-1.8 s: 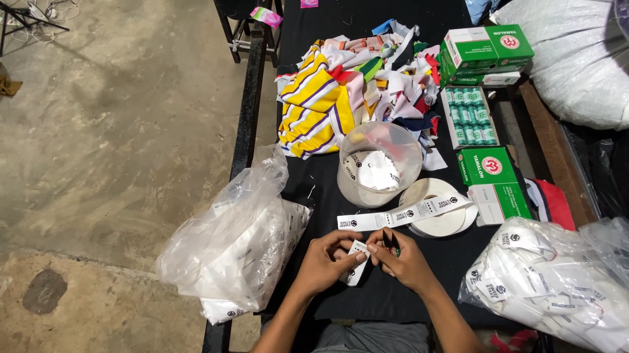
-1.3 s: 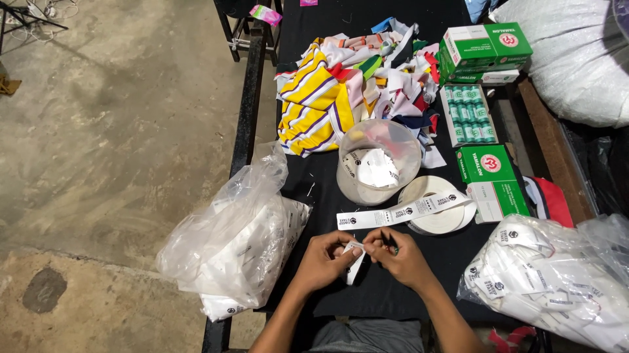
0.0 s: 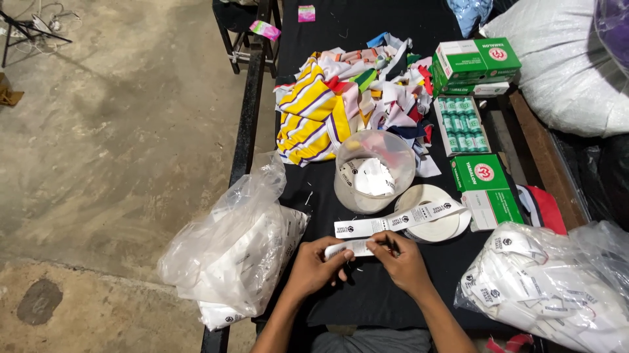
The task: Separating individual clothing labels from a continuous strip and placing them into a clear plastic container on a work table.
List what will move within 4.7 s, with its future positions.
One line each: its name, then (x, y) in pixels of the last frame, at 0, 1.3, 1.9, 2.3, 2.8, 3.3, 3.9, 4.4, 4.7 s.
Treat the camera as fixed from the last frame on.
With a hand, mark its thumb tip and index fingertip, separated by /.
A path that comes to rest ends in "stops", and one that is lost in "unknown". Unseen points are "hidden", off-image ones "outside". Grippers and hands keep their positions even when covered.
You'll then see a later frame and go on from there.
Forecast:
white printed clothing label: (350, 249) (328, 246) (325, 246) stops
green and red thread snips: (390, 246) (368, 255) (360, 257) (359, 265) (360, 265) stops
left hand: (353, 253)/(352, 250) (340, 235)/(348, 238) (346, 240)/(345, 238) (342, 236)/(343, 239) (345, 238)/(347, 233) (345, 239)/(350, 236) stops
right hand: (369, 245)/(370, 249) (367, 247)/(357, 242) (357, 251)/(345, 244) (355, 254)/(348, 244) (357, 256)/(350, 252) (355, 256)/(348, 252) (354, 257)/(349, 258) stops

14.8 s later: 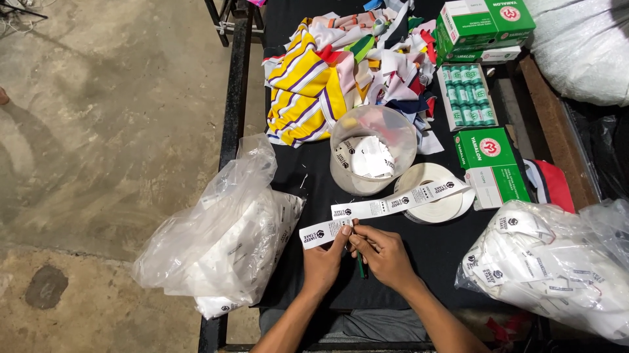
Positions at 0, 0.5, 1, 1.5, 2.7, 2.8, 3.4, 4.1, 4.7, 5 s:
green and red thread snips: (360, 255) (360, 255) (360, 254) (361, 255) (363, 252) (364, 251) (385, 235) stops
left hand: (348, 227)/(352, 220) (348, 227)/(351, 222) (349, 229)/(352, 223) (350, 230)/(353, 225) (355, 231)/(354, 229) (356, 230)/(354, 233) (351, 230)/(350, 225) (354, 232)/(353, 230) (353, 231)/(354, 237) (355, 232)/(356, 238)
right hand: (351, 240)/(345, 234) (353, 239)/(346, 234) (354, 239)/(346, 234) (355, 240)/(347, 231) (355, 237)/(348, 227) (355, 233)/(348, 227) (368, 229)/(363, 224) (364, 231)/(361, 234) (365, 227)/(360, 231) (368, 225)/(364, 229)

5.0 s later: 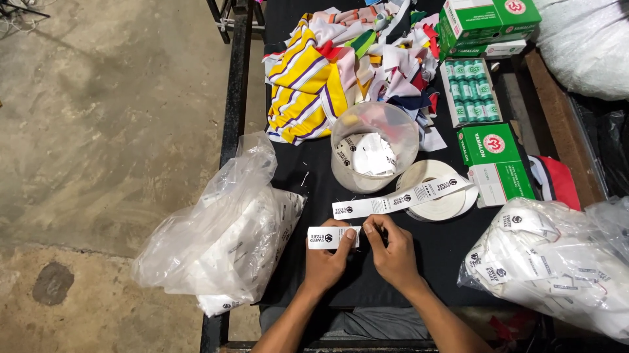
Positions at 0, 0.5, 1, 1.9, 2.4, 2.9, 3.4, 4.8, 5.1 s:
white printed clothing label: (333, 237) (329, 237) (339, 241) (335, 237) (348, 222) (359, 232) (352, 257) (345, 257) (345, 252)
green and red thread snips: (382, 234) (400, 233) (389, 237) (383, 237) (383, 236) (384, 239) (386, 249) (383, 249) (380, 246)
left hand: (355, 230)/(356, 236) (349, 228)/(354, 236) (361, 236)/(362, 245) (360, 242)/(361, 245) (353, 233)/(352, 237) (336, 247)/(340, 219) (361, 254)/(353, 253) (354, 253)/(350, 259) (353, 251)/(353, 245)
right hand: (368, 223)/(364, 227) (380, 220)/(375, 228) (365, 228)/(361, 232) (360, 235)/(361, 240) (360, 235)/(363, 240) (363, 236)/(364, 241) (360, 252)/(365, 257) (359, 251)/(355, 255) (358, 248)/(357, 250)

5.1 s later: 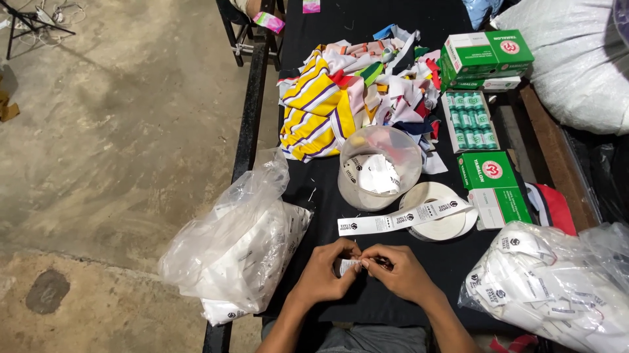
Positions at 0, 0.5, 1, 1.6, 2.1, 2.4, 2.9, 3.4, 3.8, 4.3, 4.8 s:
white printed clothing label: (350, 266) (351, 262) (348, 250) (348, 257) (349, 261) (352, 260) (355, 260) (356, 257) (358, 264) (359, 259) (362, 266)
green and red thread snips: (383, 262) (387, 253) (377, 247) (378, 252) (380, 256) (381, 256) (382, 255) (383, 250) (387, 253) (391, 249) (396, 247)
left hand: (358, 265)/(358, 259) (364, 262)/(363, 255) (348, 238)/(349, 235) (354, 243)/(357, 239) (357, 247)/(359, 243) (358, 247)/(360, 243) (359, 247)/(360, 244) (359, 246)/(360, 244) (363, 251)/(364, 244) (366, 254)/(364, 250) (369, 260)/(365, 254)
right hand: (362, 263)/(361, 265) (370, 254)/(370, 249) (367, 252)/(361, 233) (364, 254)/(360, 238) (364, 254)/(359, 242) (364, 253)/(359, 243) (365, 254)/(360, 242) (370, 249)/(364, 237) (365, 253)/(364, 246) (371, 248)/(370, 251) (376, 242)/(377, 250)

